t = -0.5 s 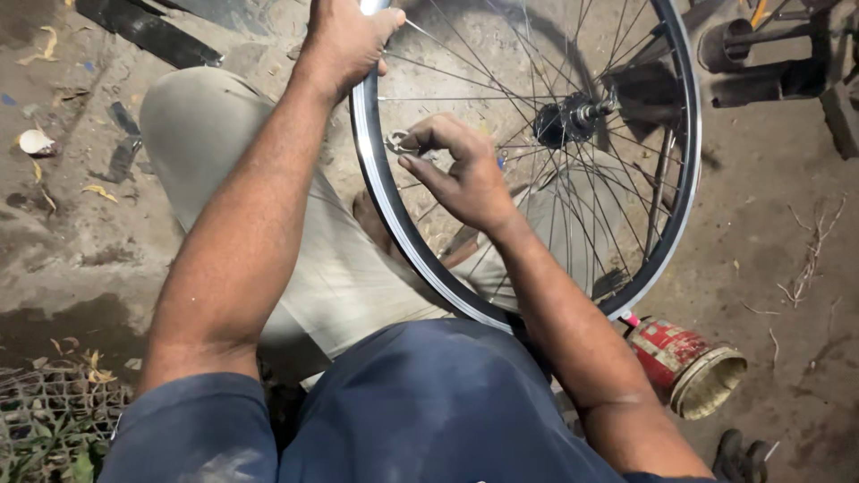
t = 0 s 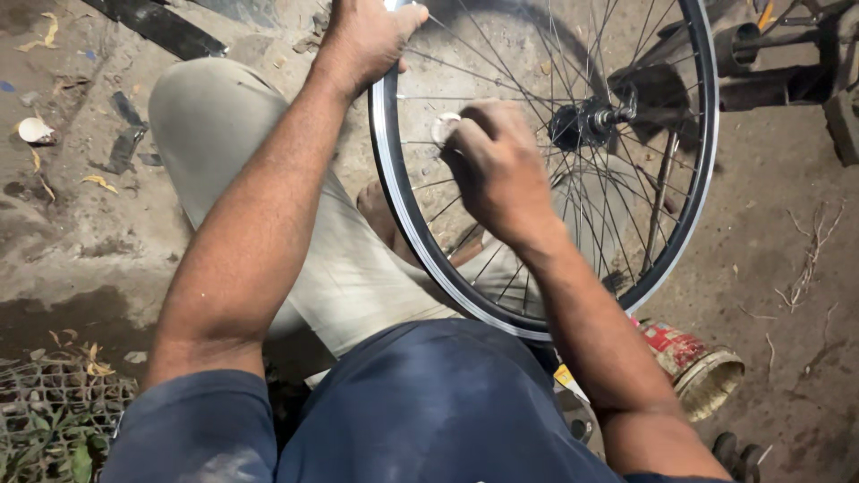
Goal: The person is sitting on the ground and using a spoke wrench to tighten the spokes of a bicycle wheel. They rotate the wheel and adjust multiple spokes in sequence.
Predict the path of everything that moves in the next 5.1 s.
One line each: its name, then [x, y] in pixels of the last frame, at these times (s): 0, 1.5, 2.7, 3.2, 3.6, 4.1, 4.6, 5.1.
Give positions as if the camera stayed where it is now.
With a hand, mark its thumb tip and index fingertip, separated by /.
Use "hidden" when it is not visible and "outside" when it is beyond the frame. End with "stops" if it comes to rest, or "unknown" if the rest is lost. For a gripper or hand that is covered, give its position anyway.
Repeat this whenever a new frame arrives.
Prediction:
round metal spoke wrench: [447, 130] [421, 182] [428, 184] [429, 191] [428, 183] [428, 187] [428, 190] [418, 137]
right hand: [445, 152]/[455, 138] [424, 183]/[419, 169] [423, 200]/[415, 170] [438, 207]/[442, 182] [430, 207]/[431, 176] [424, 204]/[424, 174] [420, 198]/[427, 169] [414, 156]/[413, 122]

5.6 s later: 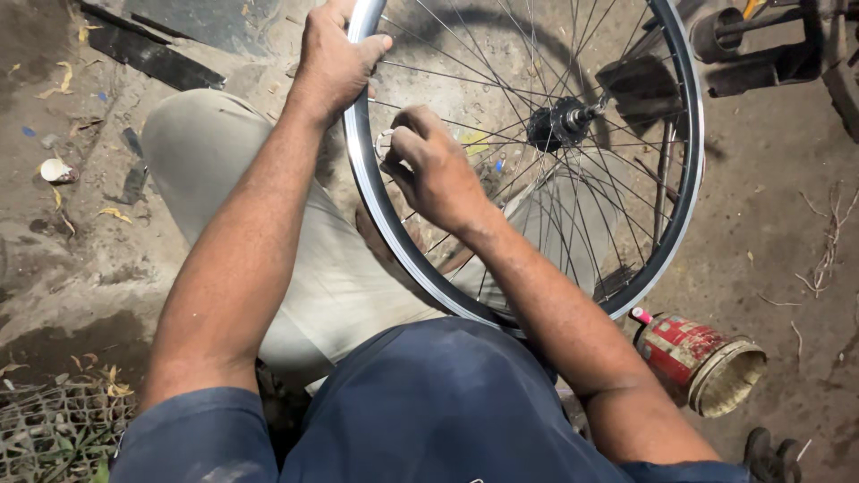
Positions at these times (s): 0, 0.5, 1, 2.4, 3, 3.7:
round metal spoke wrench: [387, 144] [410, 173] [399, 180] [402, 171] [399, 171] [392, 135]
left hand: [390, 39]/[376, 38] [391, 36]/[375, 41] [387, 40]/[369, 41] [388, 30]/[371, 32] [392, 38]/outside [399, 36]/outside
right hand: [386, 161]/[401, 152] [415, 184]/[404, 161] [410, 192]/[395, 173] [400, 201]/[384, 152] [396, 175]/[391, 149] [383, 152]/[397, 138]

